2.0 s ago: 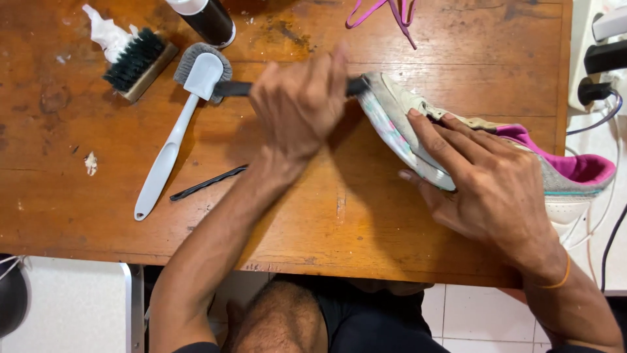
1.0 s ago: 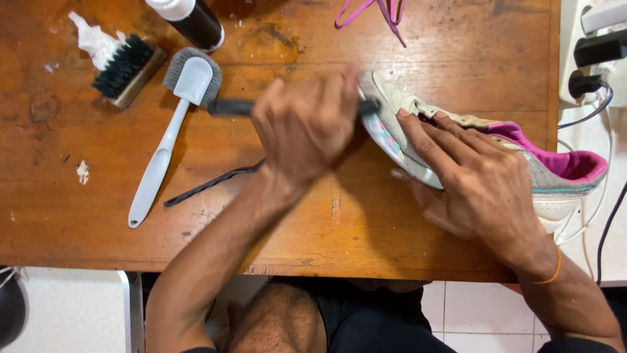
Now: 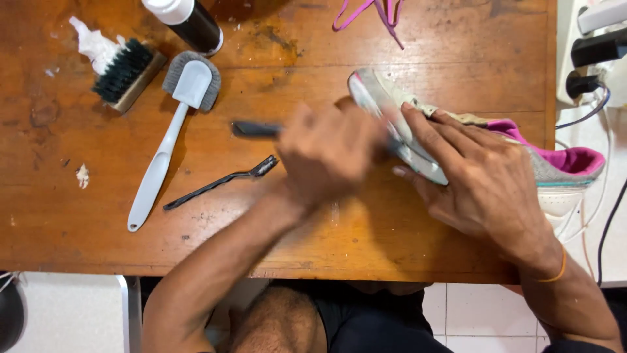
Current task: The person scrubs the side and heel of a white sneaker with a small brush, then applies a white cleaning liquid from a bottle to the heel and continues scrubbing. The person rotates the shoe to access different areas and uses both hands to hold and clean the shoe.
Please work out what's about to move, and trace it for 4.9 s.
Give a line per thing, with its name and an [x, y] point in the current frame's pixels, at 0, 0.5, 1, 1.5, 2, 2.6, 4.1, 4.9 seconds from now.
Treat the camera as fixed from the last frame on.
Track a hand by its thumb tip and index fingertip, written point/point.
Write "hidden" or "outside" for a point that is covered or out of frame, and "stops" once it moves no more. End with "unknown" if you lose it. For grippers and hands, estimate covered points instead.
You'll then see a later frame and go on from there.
white sneaker with pink lining: [474, 144] [471, 138] [471, 141] [470, 139] [474, 140] [454, 136] [413, 82] [419, 89]
black brush with thick handle and white bristles: [318, 136] [282, 95] [307, 111] [325, 130] [292, 97] [244, 83] [210, 94] [233, 123]
left hand: [380, 103]/[354, 121] [360, 98]/[345, 118] [367, 97]/[352, 106] [359, 96]/[348, 117] [345, 70]/[331, 103] [264, 39]/[266, 90] [292, 89]/[288, 104] [295, 105]/[299, 123]
right hand: [403, 163]/[406, 105] [402, 162]/[407, 99] [400, 162]/[409, 97] [401, 159]/[407, 98] [397, 158]/[404, 101] [399, 151]/[396, 112] [371, 137]/[369, 107] [360, 139]/[360, 116]

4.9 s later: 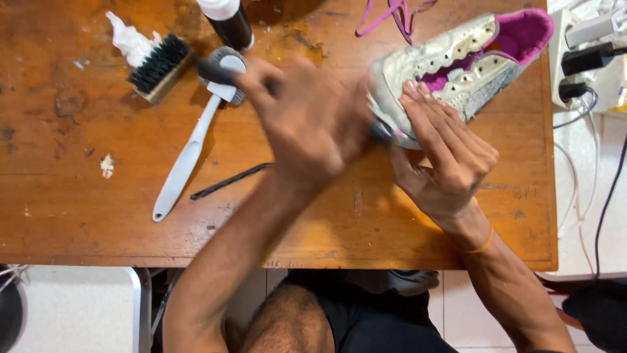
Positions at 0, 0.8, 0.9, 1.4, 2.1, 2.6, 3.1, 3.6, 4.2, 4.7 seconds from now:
white sneaker with pink lining: [457, 76] [460, 70] [459, 69] [459, 69] [459, 68] [463, 72] [468, 67] [467, 68] stops
black brush with thick handle and white bristles: [296, 98] [301, 112] [296, 111] [319, 124] [282, 97] [288, 104] [313, 105] [327, 118] [310, 100] [316, 118]
left hand: [361, 79]/[351, 102] [370, 86]/[354, 113] [369, 77]/[351, 109] [377, 96]/[364, 106] [374, 85]/[352, 119] [369, 81]/[351, 112] [374, 82]/[359, 105] [379, 84]/[359, 114] [373, 83]/[364, 93] [380, 87]/[360, 117]
right hand: [397, 124]/[402, 100] [397, 123]/[404, 94] [396, 124]/[404, 94] [403, 127]/[407, 95] [399, 123]/[408, 93] [404, 122]/[412, 92] [408, 124]/[425, 91] [412, 124]/[425, 93] [404, 121]/[419, 93] [405, 127]/[413, 95]

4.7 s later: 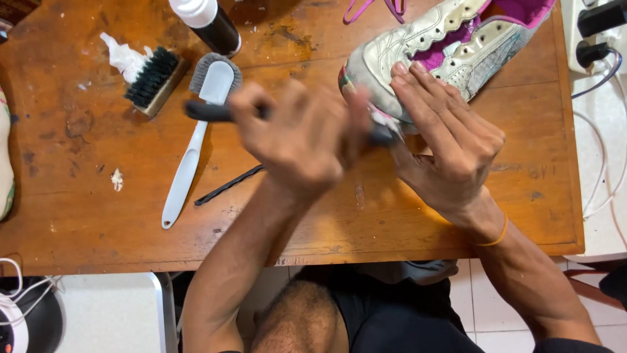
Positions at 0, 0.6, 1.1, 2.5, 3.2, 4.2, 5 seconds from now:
black brush with thick handle and white bristles: [291, 120] [294, 124] [310, 141] [301, 130] [288, 102] [296, 124] [307, 127]
left hand: [351, 82]/[339, 113] [356, 89]/[342, 122] [367, 106]/[345, 138] [350, 92]/[342, 126] [339, 80]/[333, 116] [346, 81]/[334, 121] [348, 90]/[342, 114]

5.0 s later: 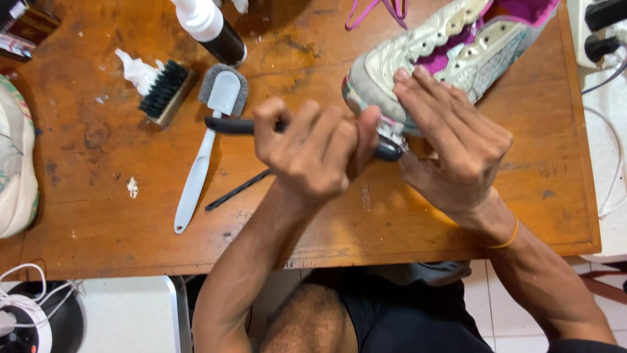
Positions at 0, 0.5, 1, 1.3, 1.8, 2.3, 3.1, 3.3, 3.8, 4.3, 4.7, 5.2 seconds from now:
black brush with thick handle and white bristles: [306, 132] [312, 139] [296, 123] [297, 132] [266, 109] [268, 112] [299, 118] [299, 132] [297, 127] [281, 119] [290, 121] [299, 132]
left hand: [343, 95]/[340, 119] [343, 108]/[343, 135] [342, 96]/[337, 126] [344, 97]/[343, 134] [329, 86]/[328, 124] [322, 76]/[319, 115] [338, 99]/[336, 129] [332, 94]/[331, 127] [327, 93]/[327, 122] [325, 87]/[320, 121] [337, 95]/[324, 110] [327, 92]/[326, 134]
right hand: [391, 120]/[398, 89] [411, 116]/[409, 84] [400, 108]/[416, 79] [394, 116]/[408, 85] [392, 119]/[397, 90] [389, 118]/[390, 94] [393, 116]/[399, 89] [401, 118]/[401, 90] [396, 118]/[405, 93] stops

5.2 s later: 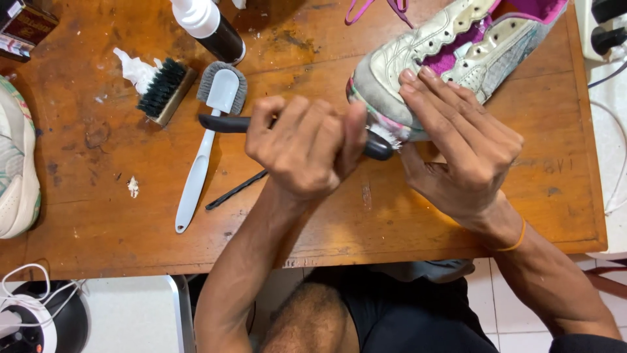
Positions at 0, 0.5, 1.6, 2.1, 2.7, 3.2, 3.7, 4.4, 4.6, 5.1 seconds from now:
white sneaker with pink lining: [456, 53] [456, 54] [425, 70] [453, 66] [429, 42] [427, 46] [424, 45] [423, 37] stops
black brush with thick handle and white bristles: [298, 130] [286, 132] [256, 89] [275, 91] stops
black foam cleaner bottle with white pump: [207, 26] [207, 26] [207, 26] [207, 26] [207, 26] [310, 56] [395, 135] [390, 138] [388, 138] [399, 142]
left hand: [326, 88]/[325, 131] [334, 92]/[332, 127] [268, 37]/[274, 81] [308, 68]/[297, 88] [211, 6]/outside [338, 58]/[286, 8] [412, 140]/[421, 93] [409, 140]/[411, 103] [410, 141]/[410, 106] [420, 150]/[420, 103]
right hand: [397, 112]/[403, 87] [396, 110]/[402, 83] [458, 154]/[499, 125] [481, 166]/[528, 145] [453, 129]/[499, 104] [451, 146]/[489, 108] [440, 158]/[483, 112] [448, 154]/[486, 106] [447, 155]/[486, 104] [455, 146]/[489, 102]

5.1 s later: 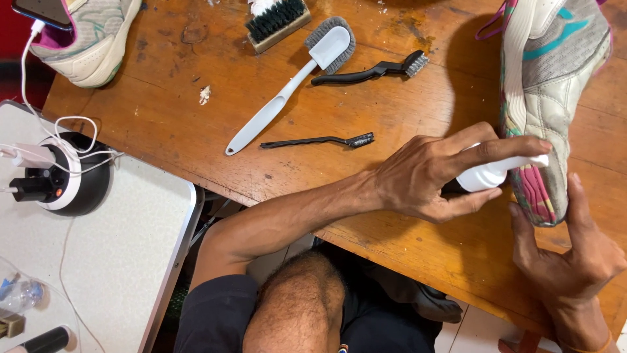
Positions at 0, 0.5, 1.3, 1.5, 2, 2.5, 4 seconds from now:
white sneaker with pink lining: [545, 86] [541, 91] [545, 95] [543, 96] [543, 97] [551, 98] [538, 99]
black foam cleaner bottle with white pump: [482, 172] [471, 176] [464, 162] [464, 160] [469, 184] [468, 201] outside
left hand: [490, 189]/[530, 145] [490, 196]/[526, 151] [486, 174]/[512, 129] [485, 174]/[508, 126] [490, 196]/[522, 162] [487, 212]/[530, 194] outside
right hand: [516, 202]/[576, 177] [515, 203]/[579, 177] [519, 204]/[568, 182] [519, 203]/[566, 181] [516, 203]/[566, 181] [516, 203]/[568, 180] [512, 201]/[561, 176]

